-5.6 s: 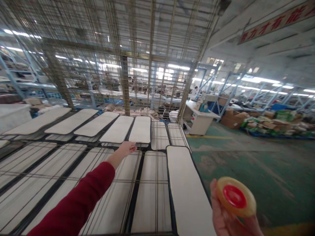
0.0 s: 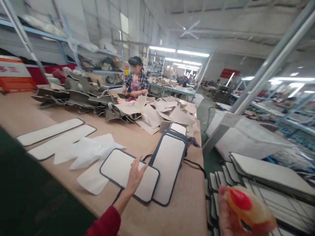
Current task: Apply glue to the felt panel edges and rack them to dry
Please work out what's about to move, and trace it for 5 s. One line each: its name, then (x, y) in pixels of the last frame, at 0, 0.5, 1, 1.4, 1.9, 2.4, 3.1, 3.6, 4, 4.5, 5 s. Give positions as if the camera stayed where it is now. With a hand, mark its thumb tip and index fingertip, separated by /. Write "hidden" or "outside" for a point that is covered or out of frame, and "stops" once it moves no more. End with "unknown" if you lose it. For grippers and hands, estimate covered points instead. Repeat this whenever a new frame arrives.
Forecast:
glue squeeze bottle with red nozzle: (249, 207) (208, 178) (201, 187) (220, 207) outside outside outside outside outside outside outside
white felt panel with dark border: (129, 174) (129, 174) (125, 174) (133, 177) (138, 215) outside (155, 217) (148, 213) (149, 218) (155, 216) (153, 214)
left hand: (145, 164)/(143, 156) (142, 170)/(145, 161) (144, 170)/(145, 170) (152, 167)/(157, 169) (161, 207)/(168, 220) outside (189, 227)/(187, 230) (182, 228)/(179, 232) (187, 230)/(180, 230) (192, 207)/(182, 209) (189, 196)/(186, 203)
right hand: (266, 216)/(231, 189) (221, 181)/(205, 172) (211, 188)/(206, 183) (238, 214)/(219, 199) outside/(245, 224) outside unknown

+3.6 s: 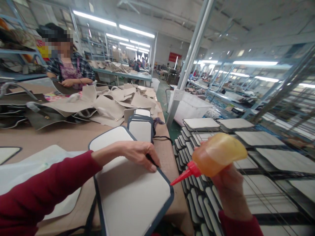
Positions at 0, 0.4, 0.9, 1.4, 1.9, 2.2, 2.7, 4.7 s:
glue squeeze bottle with red nozzle: (217, 156) (220, 159) (231, 161) (229, 163) (226, 166) (226, 168) (224, 174) (231, 132)
white felt panel with dark border: (130, 184) (132, 185) (137, 182) (135, 183) (132, 178) (129, 173) (124, 166) (153, 170)
left hand: (157, 175)/(156, 179) (160, 174)/(157, 178) (161, 160)/(156, 166) (159, 155)/(159, 162) (158, 151)/(158, 156) (156, 148)/(157, 154) (152, 141)/(151, 145) (146, 144)/(146, 148)
right hand: (229, 160)/(216, 141) (234, 166)/(220, 143) (241, 169)/(238, 156) (238, 170)/(238, 151) (235, 174)/(229, 154) (236, 178)/(230, 154) (239, 182)/(228, 160) (236, 136)/(238, 124)

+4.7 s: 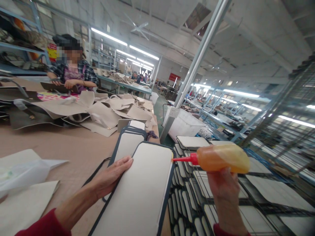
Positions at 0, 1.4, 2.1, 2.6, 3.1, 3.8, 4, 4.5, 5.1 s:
glue squeeze bottle with red nozzle: (220, 159) (199, 175) (203, 182) (205, 188) (208, 195) (227, 209) (232, 214) (229, 223) (242, 195)
white felt panel with dark border: (138, 193) (124, 202) (128, 193) (133, 186) (136, 176) (143, 160) (146, 160) (150, 157) (148, 171)
left hand: (136, 162)/(135, 165) (132, 156)/(132, 158) (136, 147)/(137, 148) (136, 143)/(137, 143) (136, 139)/(140, 139) (135, 134)/(137, 133) (135, 134)/(138, 133) (137, 133)/(138, 132) (143, 133)/(138, 138)
right hand: (225, 164)/(227, 151) (206, 182)/(204, 166) (210, 189)/(207, 174) (214, 197)/(208, 173) (218, 205)/(212, 180) (233, 217)/(235, 204) (238, 223)/(245, 213) (228, 233)/(238, 227) (256, 201)/(244, 187)

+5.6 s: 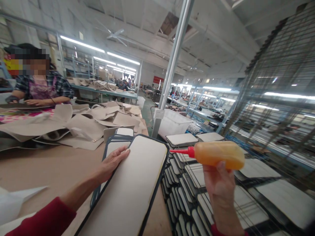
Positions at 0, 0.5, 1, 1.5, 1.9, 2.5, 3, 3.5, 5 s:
glue squeeze bottle with red nozzle: (217, 155) (204, 158) (210, 170) (174, 184) (178, 177) (177, 184) (194, 195) (204, 159) (207, 179)
white felt panel with dark border: (130, 190) (126, 191) (138, 169) (144, 149) (151, 154) (147, 165) (131, 171) (97, 206) (82, 206)
left hand: (132, 152)/(131, 152) (132, 151)/(130, 153) (114, 142)/(117, 142) (122, 150)/(124, 145) (128, 162)/(130, 159) (150, 155)/(152, 140) (142, 154)/(145, 154) (123, 173)/(125, 176) (112, 173)/(122, 172)
right hand: (221, 158)/(225, 148) (208, 163)/(211, 153) (220, 175)/(209, 164) (184, 189)/(178, 181) (187, 180)/(181, 172) (185, 189)/(179, 181) (204, 196)/(194, 186) (210, 162)/(209, 151) (211, 188)/(208, 163)

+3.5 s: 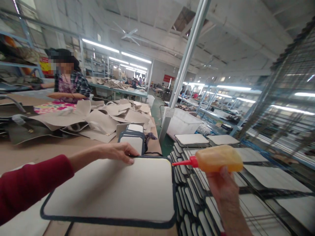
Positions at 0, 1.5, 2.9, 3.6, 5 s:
glue squeeze bottle with red nozzle: (217, 160) (219, 180) (228, 183) (219, 182) (209, 189)
white felt panel with dark border: (113, 190) (101, 188) (121, 191) (127, 189) (146, 167)
left hand: (135, 164)/(137, 168) (125, 163)/(134, 164) (129, 162)/(138, 158) (134, 160)/(141, 157) (148, 140)/(149, 140)
right hand: (224, 164)/(222, 152) (224, 189)/(221, 165) (230, 188)/(235, 181) (220, 185)/(226, 179) (211, 194)/(213, 178)

